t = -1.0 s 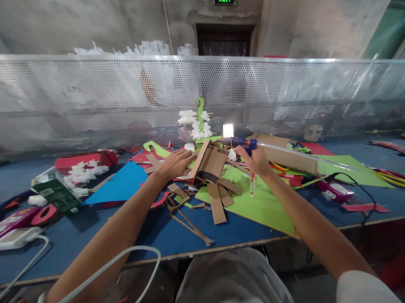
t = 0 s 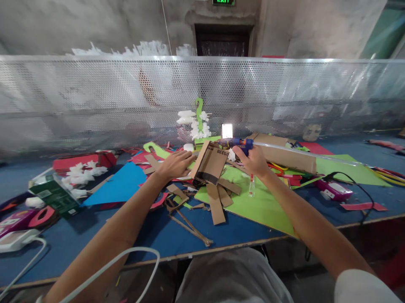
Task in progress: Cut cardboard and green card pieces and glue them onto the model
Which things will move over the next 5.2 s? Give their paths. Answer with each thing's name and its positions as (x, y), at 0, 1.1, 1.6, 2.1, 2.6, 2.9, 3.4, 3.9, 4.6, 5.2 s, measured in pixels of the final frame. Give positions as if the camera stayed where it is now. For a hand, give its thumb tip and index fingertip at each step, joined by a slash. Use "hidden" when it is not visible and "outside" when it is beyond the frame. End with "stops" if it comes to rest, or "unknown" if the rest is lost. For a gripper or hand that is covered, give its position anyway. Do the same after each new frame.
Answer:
blue hot glue gun: (244, 144) (244, 143) (243, 143) (244, 143) (244, 144) (243, 144) (243, 143) (239, 146) (229, 156) (229, 157)
cardboard model with curled green base: (209, 162) (208, 162) (209, 162) (207, 161) (208, 162) (210, 163) (208, 161) (207, 157) (205, 150) (204, 149)
right hand: (234, 147)/(239, 158) (236, 146)/(244, 157) (233, 146)/(238, 156) (236, 146)/(240, 157) (235, 146)/(242, 157) (234, 147)/(239, 157) (235, 145)/(241, 156) (232, 149)/(232, 156) (224, 160)/(229, 168) (223, 162)/(232, 168)

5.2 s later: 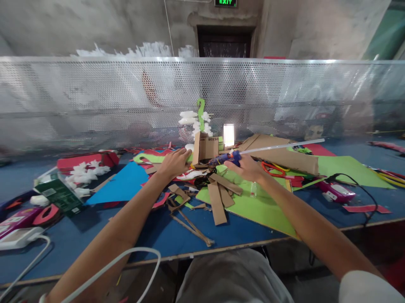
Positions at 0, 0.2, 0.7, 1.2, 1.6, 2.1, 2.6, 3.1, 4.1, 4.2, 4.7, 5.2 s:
blue hot glue gun: (230, 157) (231, 158) (232, 157) (230, 157) (229, 158) (229, 158) (230, 158) (229, 158) (231, 157) (229, 159) (236, 150) (239, 152)
right hand: (224, 163)/(233, 169) (227, 163)/(231, 168) (226, 162)/(234, 168) (224, 162)/(232, 169) (224, 162)/(229, 169) (223, 162)/(232, 170) (225, 163)/(234, 169) (224, 162)/(233, 169) (225, 164)/(232, 168) (225, 163)/(229, 168) (232, 152)/(233, 165) (233, 169)/(233, 165)

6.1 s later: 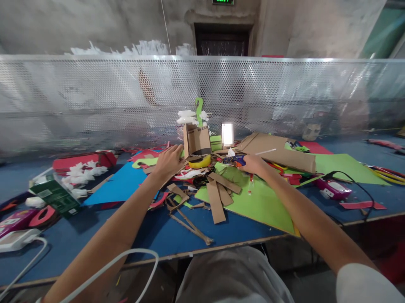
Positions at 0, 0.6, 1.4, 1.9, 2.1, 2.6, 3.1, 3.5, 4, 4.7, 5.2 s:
cardboard model with curled green base: (197, 142) (197, 143) (203, 147) stops
brown cardboard strip: (225, 183) (219, 180) (227, 151) (209, 149) stops
left hand: (181, 158)/(183, 153) (182, 159)/(183, 154) (183, 158)/(186, 152) (184, 158)/(188, 152) (185, 157)/(188, 152) (185, 157)/(189, 152) (187, 158)/(190, 153) (188, 158)/(191, 153) (188, 157)/(191, 153) (188, 153)/(189, 152) (189, 154)/(191, 152)
right hand: (238, 168)/(245, 166) (223, 189)/(221, 178) (227, 150)/(230, 149) (212, 147)/(214, 147) (211, 147)/(213, 147) (209, 148)/(212, 148) (209, 146)/(210, 147) (209, 147)/(211, 148) (209, 146)/(210, 147) (208, 143)/(209, 145) (209, 143)/(210, 144)

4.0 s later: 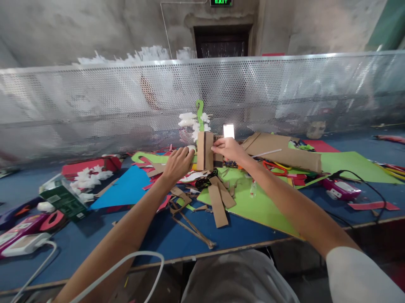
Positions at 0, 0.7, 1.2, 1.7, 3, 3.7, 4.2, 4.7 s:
cardboard model with curled green base: (202, 151) (201, 150) (202, 150) (202, 148) (194, 142) (180, 156) stops
brown cardboard strip: (209, 151) (209, 151) (210, 150) (208, 148) (195, 136) hidden hidden hidden
left hand: (189, 160)/(193, 155) (189, 155)/(191, 154) (191, 156)/(192, 154) (191, 157)/(192, 153) (180, 154)/(183, 147) (172, 164)/(173, 159) (170, 168)/(172, 166) (171, 168)/(173, 164)
right hand: (210, 148)/(211, 149) (209, 145)/(210, 146) (210, 145)/(211, 146) (209, 152)/(211, 151) (217, 150)/(219, 147) (217, 159)/(217, 156) (217, 161)/(217, 159) (220, 158)/(219, 157)

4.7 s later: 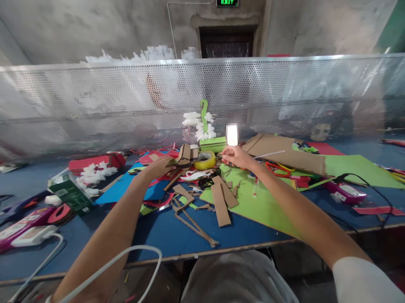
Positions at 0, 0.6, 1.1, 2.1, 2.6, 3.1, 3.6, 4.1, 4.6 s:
blue hot glue gun: hidden (251, 168) (251, 168) (247, 157) (250, 153) (249, 154) (242, 155) stops
long brown cardboard strip: (221, 206) (221, 206) (220, 186) hidden hidden (173, 184) (173, 184) (173, 184) hidden
large green card sheet: (262, 205) (262, 205) (262, 205) (262, 205) (262, 205) (262, 205) (262, 205) (254, 198) (249, 195)
left hand: (175, 167)/(176, 163) (212, 199)/(227, 182) (216, 189)/(219, 181) (207, 181)/(212, 179) (211, 180)/(206, 183) (218, 180)/(219, 173) (219, 178)/(219, 170) (219, 178)/(217, 171) (212, 170)/(210, 164)
right hand: (223, 158)/(222, 156) (225, 158)/(227, 159) (246, 145)/(245, 147) (252, 166)/(251, 160) (255, 164)/(256, 160) (250, 165)/(253, 161) (242, 163)/(245, 154) (235, 160)/(235, 157) (230, 182)/(225, 169)

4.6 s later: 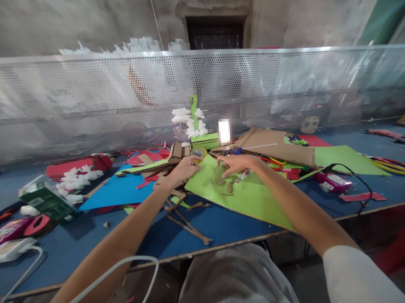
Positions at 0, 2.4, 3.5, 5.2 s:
large green card sheet: (239, 192) (185, 95) (170, 94) hidden
left hand: (205, 167)/(202, 161) (168, 122)/(168, 124) (158, 117)/(157, 116) unknown
right hand: (223, 178)/(218, 165) (217, 177)/(218, 174) (215, 160)/(211, 160) (226, 172)/(222, 174)

